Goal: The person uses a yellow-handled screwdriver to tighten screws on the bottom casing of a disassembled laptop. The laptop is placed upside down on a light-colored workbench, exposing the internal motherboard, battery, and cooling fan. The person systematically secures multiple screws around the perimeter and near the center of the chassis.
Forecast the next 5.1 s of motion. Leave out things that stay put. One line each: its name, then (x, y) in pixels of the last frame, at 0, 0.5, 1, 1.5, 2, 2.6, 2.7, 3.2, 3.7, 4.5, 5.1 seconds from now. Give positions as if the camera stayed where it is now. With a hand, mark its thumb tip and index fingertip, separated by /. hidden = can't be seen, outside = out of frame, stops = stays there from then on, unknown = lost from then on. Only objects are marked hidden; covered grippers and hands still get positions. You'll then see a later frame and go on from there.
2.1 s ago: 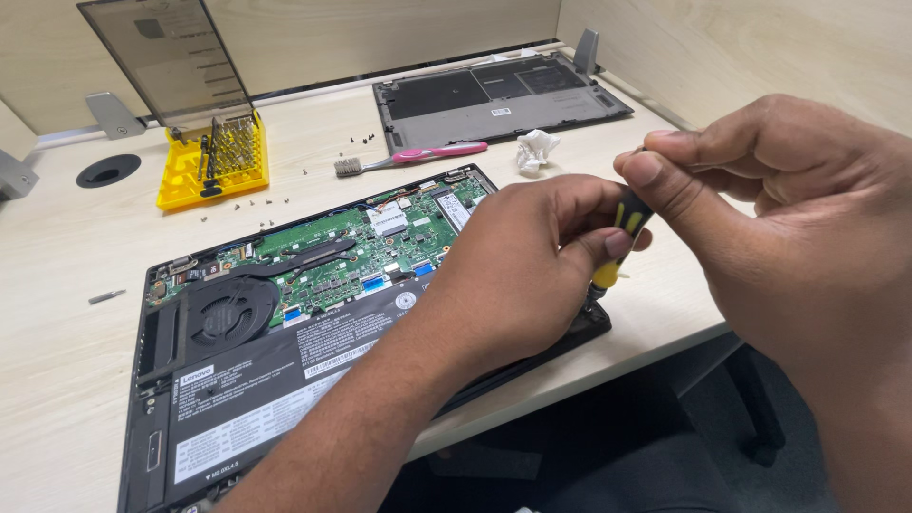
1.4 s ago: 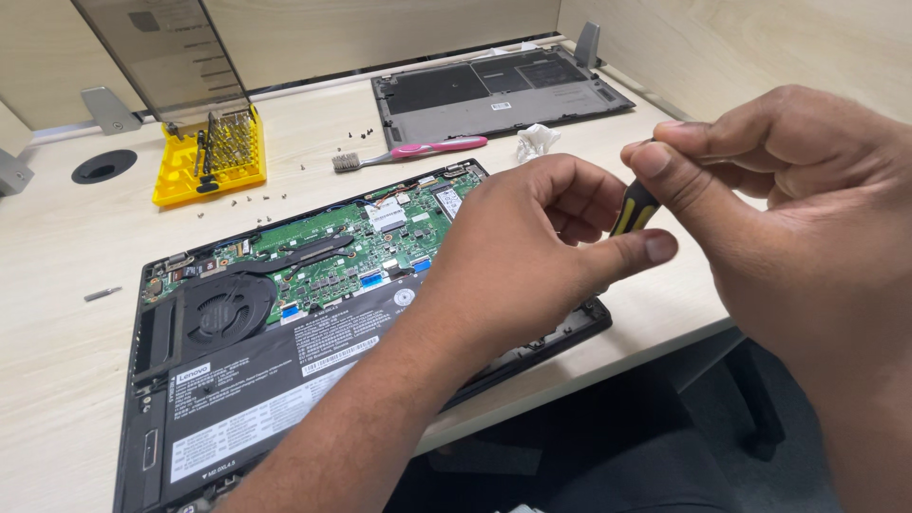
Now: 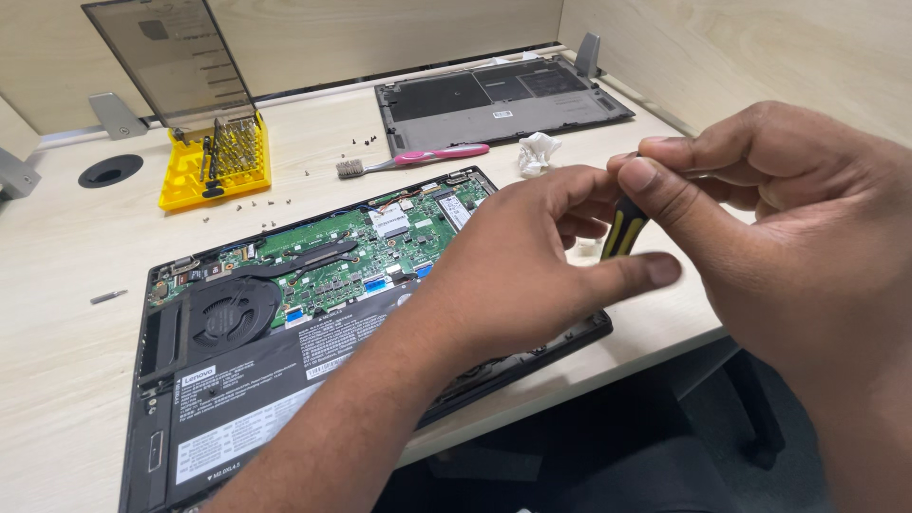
yellow and black screwdriver: (623, 232) (621, 229) (620, 231) (614, 240) (616, 233) (617, 240) (620, 237) (620, 238) (622, 241) (588, 184) (560, 178)
left hand: (676, 262)/(632, 210) (668, 269)/(602, 250) (696, 257)/(616, 203) (625, 234)/(607, 267) (649, 251)/(611, 249) (619, 240)/(617, 255) (642, 240)/(628, 235) (652, 239)/(616, 252) (638, 241)/(624, 243) (343, 328)/(345, 311) (401, 405)/(385, 365)
right hand: (633, 165)/(658, 160) (630, 160)/(660, 163) (631, 160)/(656, 167) (624, 164)/(652, 169) (628, 162)/(656, 169) (633, 173)/(659, 176) (631, 170)/(661, 173) (630, 166)/(658, 166) (626, 191)/(659, 161) (586, 166)/(598, 97) (548, 151)/(563, 130)

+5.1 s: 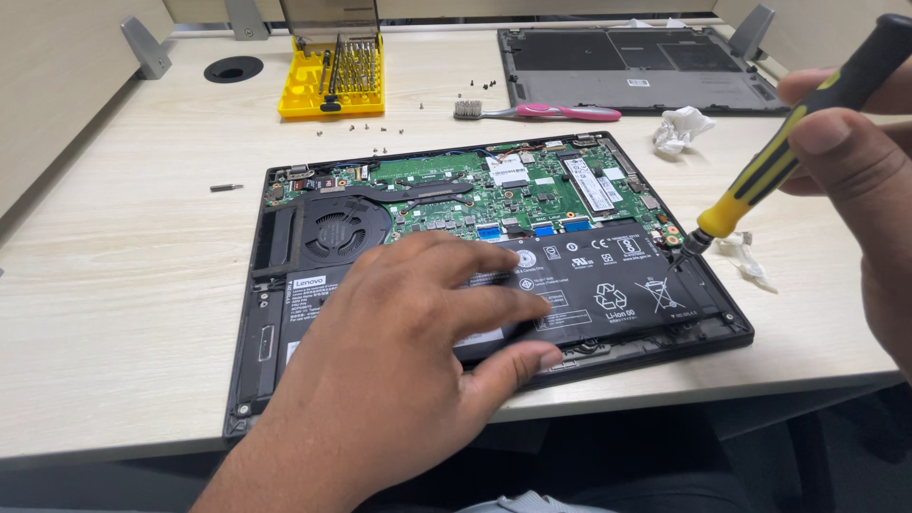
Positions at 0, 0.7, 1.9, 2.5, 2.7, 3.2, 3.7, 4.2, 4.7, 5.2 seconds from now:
yellow and black screwdriver: (777, 157) (806, 156) (750, 156) (677, 150) (494, 164) (438, 208) (438, 153) (454, 169) (452, 172) (500, 174)
small black screw: (324, 295) (324, 295) (324, 295) (324, 295) (324, 295) (310, 262) (294, 222) (324, 228) (332, 232) (380, 235)
left hand: (550, 358)/(530, 313) (609, 377)/(603, 337) (532, 391)/(522, 325) (278, 310)/(252, 238) (253, 286)/(250, 272) (304, 289)/(297, 285) (229, 234)/(293, 254) (267, 240)/(317, 266) (281, 230)/(338, 265) (331, 247)/(372, 269)
right hand: (796, 119)/(789, 103) (844, 125)/(832, 106) (773, 124)/(773, 107) (708, 109)/(710, 92) (526, 135)/(584, 70) (470, 170)/(512, 123) (518, 117)/(564, 76) (523, 141)/(572, 97) (520, 141)/(585, 105) (575, 144)/(633, 98)

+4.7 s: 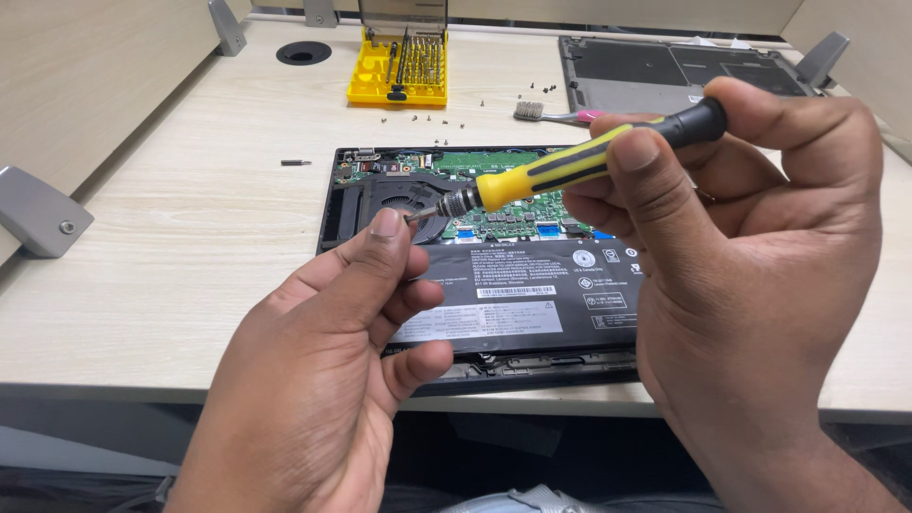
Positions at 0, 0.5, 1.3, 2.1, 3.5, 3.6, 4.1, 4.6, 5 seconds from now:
yellow and black screwdriver: (567, 167) (610, 173) (661, 153) outside outside outside outside outside outside
small black screw: (409, 218) (452, 226) (499, 222) (760, 323) (767, 345) (770, 344) (779, 350) hidden hidden
left hand: (386, 207)/(425, 248) (430, 229)/(454, 256) (408, 229)/(444, 258) (700, 240)/(697, 233) (765, 391)/(760, 346) (776, 391)/(771, 345) (839, 376)/(783, 322) outside/(885, 295) outside
right hand: (650, 142)/(718, 112) (707, 149)/(761, 111) (756, 138)/(806, 90) outside outside outside outside outside outside

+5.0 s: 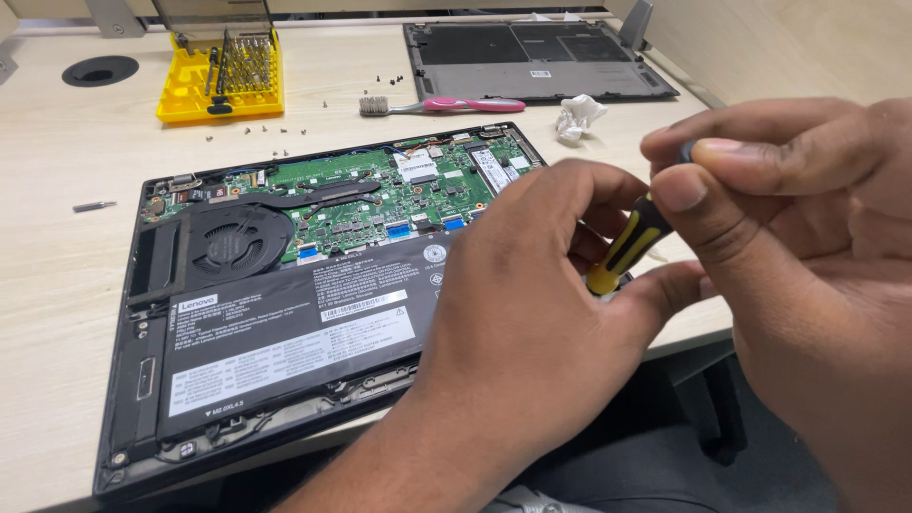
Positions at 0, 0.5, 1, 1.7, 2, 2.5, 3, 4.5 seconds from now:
yellow and black screwdriver: (638, 235) (639, 230) (641, 219) (634, 220) (638, 215) (629, 220) (638, 222) (629, 220)
left hand: (708, 271)/(635, 218) (693, 252)/(656, 196) (646, 254)/(639, 254) (683, 261)/(630, 209) (634, 241)/(641, 249) (622, 256)/(626, 276) (622, 253)/(640, 266) (674, 246)/(616, 215)
right hand: (684, 183)/(726, 151) (692, 163)/(711, 147) (700, 173)/(718, 163) (690, 163)/(718, 142) (690, 167)/(696, 146) (680, 169)/(694, 151) (693, 164)/(706, 155) (676, 161)/(699, 146)

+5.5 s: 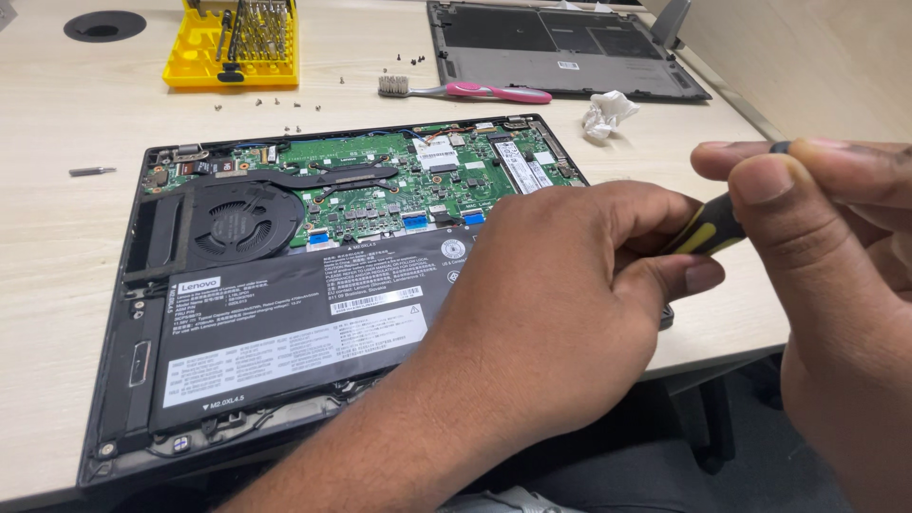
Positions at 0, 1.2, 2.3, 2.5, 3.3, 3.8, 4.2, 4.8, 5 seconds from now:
yellow and black screwdriver: (698, 237) (699, 237) (462, 119) (410, 97) (400, 78) (409, 62) (452, 34) (412, 62) (410, 60)
small metal screw: (298, 128) (298, 128) (298, 128) (298, 128) hidden hidden (248, 74) (257, 133) (258, 134)
left hand: (688, 276)/(688, 282) (670, 267)/(688, 262) (287, 158)/(291, 175) (224, 82)/(221, 88) (292, 116)/(280, 111) (266, 2)/(267, 33) (186, 50)/(264, 98) (197, 115)/(277, 147) (204, 112)/(284, 148)
right hand: (758, 192)/(790, 154) (766, 193)/(789, 148) (482, 61)/(516, 15) (448, 29)/(474, 23) (440, 59)/(473, 55) (472, 26)/(495, 31) outside outside outside

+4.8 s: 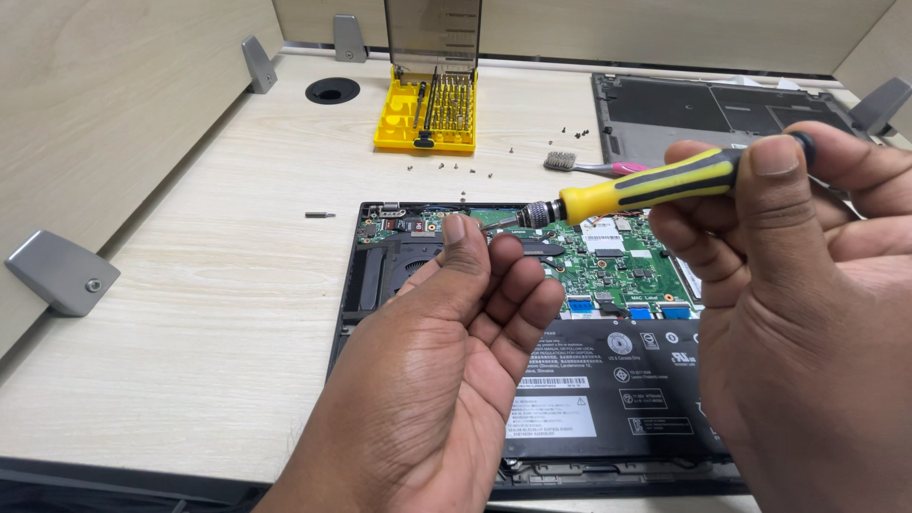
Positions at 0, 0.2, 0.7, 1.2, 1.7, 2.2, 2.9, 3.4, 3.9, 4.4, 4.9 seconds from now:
yellow and black screwdriver: (653, 187) (654, 187) (670, 175) (665, 174) (659, 170) (646, 172) (420, 216) (403, 222) (396, 225) (337, 229) (322, 239)
small metal screw: (482, 229) (483, 230) (507, 233) (508, 236) (511, 239) (495, 246) (365, 311) (360, 319) (358, 320) hidden hidden
left hand: (453, 223)/(502, 248) (459, 222)/(507, 250) (484, 229)/(517, 252) (483, 236)/(517, 255) (484, 238)/(520, 256) (451, 251)/(484, 267) (356, 272)/(367, 281) (364, 267)/(371, 279) (363, 268)/(368, 286) (355, 283)/(371, 284) (364, 300)/(375, 278)
right hand: (792, 151)/(815, 135) (791, 148)/(818, 129) (718, 166)/(829, 100) (714, 175)/(813, 103) (703, 164)/(810, 92) (693, 164)/(795, 91) (430, 210)/(478, 118) (413, 220)/(455, 128) (408, 233)/(442, 133) (343, 254)/(355, 140) (255, 184)/(279, 172)

